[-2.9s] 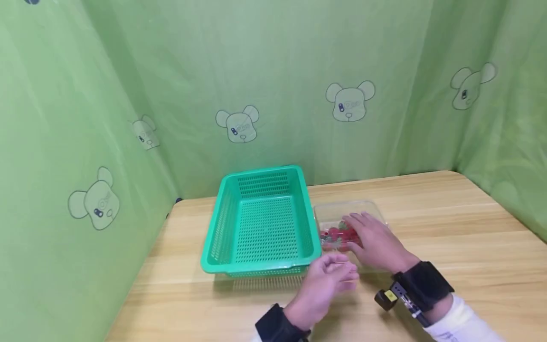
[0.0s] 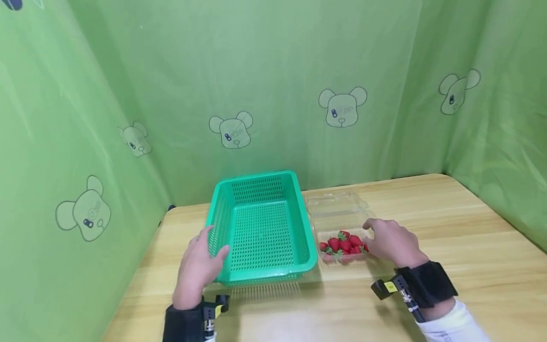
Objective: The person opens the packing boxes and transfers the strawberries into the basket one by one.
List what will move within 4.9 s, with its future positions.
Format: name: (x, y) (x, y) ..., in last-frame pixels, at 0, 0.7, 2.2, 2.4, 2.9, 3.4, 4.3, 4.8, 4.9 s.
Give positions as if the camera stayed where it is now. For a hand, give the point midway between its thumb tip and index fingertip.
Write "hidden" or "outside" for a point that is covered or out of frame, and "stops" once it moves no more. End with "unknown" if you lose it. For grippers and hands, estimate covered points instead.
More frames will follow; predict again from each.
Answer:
red strawberry: hidden hidden (363, 235) (363, 232) (361, 228) (356, 225) (347, 224) (342, 224) (341, 224)
left hand: (233, 233) (220, 248) stops
right hand: (376, 233) (374, 242) (374, 236) (371, 232) (368, 225) (364, 222) (354, 221) (349, 221) (347, 221)

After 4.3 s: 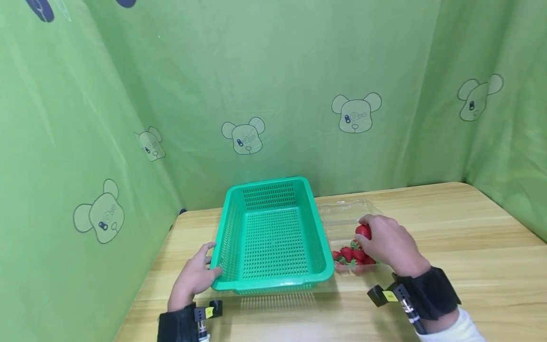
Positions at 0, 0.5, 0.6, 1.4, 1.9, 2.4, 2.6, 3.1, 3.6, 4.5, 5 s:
red strawberry: (363, 232) (358, 232) (357, 231) (345, 232) (340, 233) (336, 234) (333, 235) (328, 237) (321, 236) (310, 239) (305, 238)
right hand: (371, 229) (365, 229) (364, 229) (351, 229) (347, 230) (342, 230) (339, 231) (335, 232) (327, 233) (316, 235) (311, 237)

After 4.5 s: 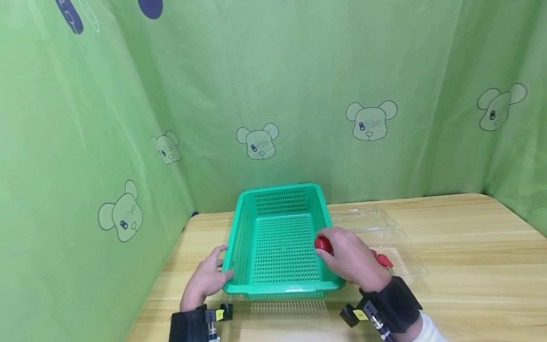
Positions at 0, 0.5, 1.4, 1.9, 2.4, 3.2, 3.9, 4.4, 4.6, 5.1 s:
red strawberry: (323, 245) (318, 244) (273, 263) stops
right hand: (329, 242) (323, 243) (335, 236) (351, 232) (365, 237) (366, 254) (369, 260) (368, 256) stops

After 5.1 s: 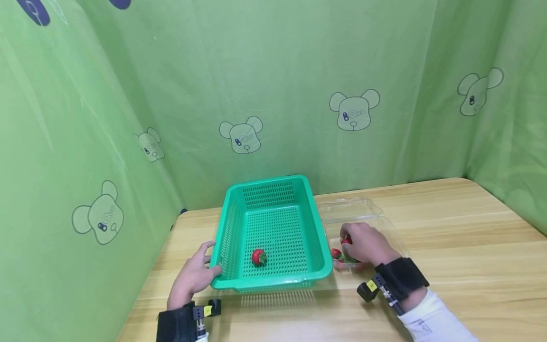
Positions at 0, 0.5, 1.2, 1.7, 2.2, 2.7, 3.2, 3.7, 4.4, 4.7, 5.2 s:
red strawberry: (346, 240) (348, 239) (347, 238) (347, 236) (348, 235) (345, 233) (344, 231) (343, 230) (342, 228) (339, 228) (335, 227)
right hand: (354, 242) (356, 238) (355, 238) (355, 236) (354, 235) (353, 231) (351, 230) (350, 229) (349, 228) (346, 227) (343, 227)

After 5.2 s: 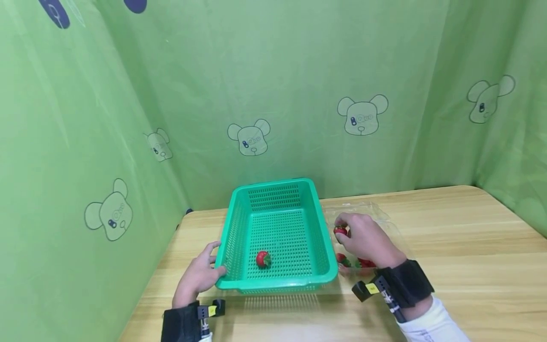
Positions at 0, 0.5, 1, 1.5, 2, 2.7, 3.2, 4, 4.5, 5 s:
red strawberry: (341, 231) (338, 230) (335, 227) (329, 226) (324, 226) (319, 229) (316, 232) (312, 235) (310, 251) (308, 267)
right hand: (348, 231) (346, 231) (342, 228) (336, 226) (331, 227) (326, 228) (324, 232) (318, 234) (324, 230) (336, 229)

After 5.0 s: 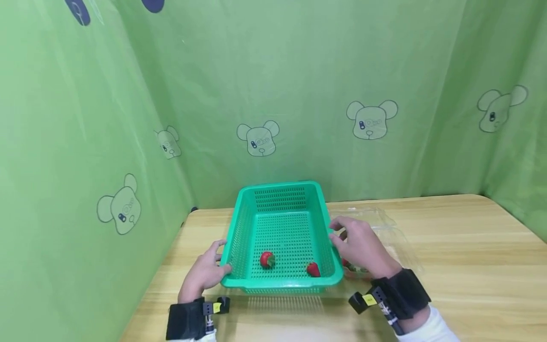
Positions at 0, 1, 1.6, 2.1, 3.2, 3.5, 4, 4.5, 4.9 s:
right hand: (342, 231) (362, 239) (373, 240) (382, 247) (388, 254) stops

